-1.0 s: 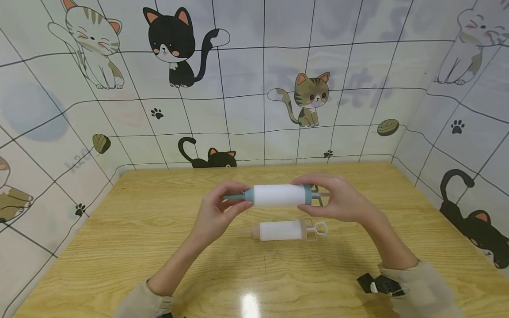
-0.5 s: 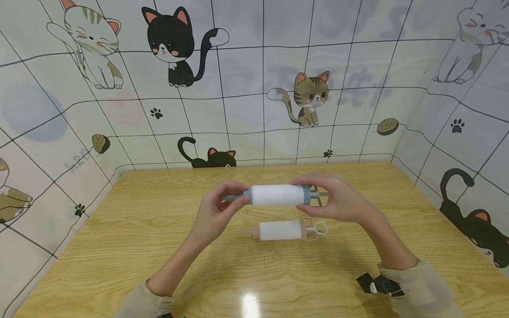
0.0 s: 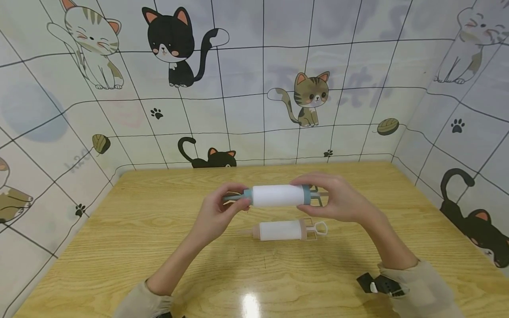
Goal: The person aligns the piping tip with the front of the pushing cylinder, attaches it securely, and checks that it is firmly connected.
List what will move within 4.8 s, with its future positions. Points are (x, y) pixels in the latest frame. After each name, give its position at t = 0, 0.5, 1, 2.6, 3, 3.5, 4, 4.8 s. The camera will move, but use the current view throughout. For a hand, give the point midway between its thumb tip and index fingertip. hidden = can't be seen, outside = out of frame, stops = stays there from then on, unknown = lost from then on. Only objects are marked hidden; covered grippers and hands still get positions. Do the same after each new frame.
left hand: (252, 197) (252, 203) (251, 197) (253, 201) (252, 198) (252, 203) stops

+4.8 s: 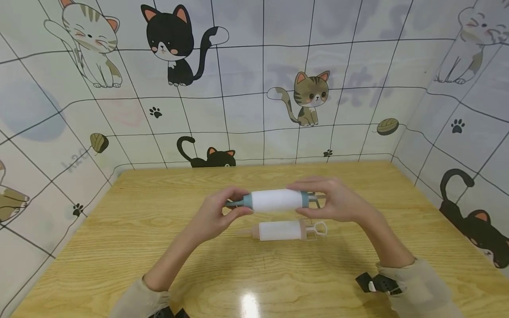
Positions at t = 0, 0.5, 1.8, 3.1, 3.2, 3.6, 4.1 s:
white and blue piping syringe: (277, 200) (276, 198) (269, 193) (274, 196) stops

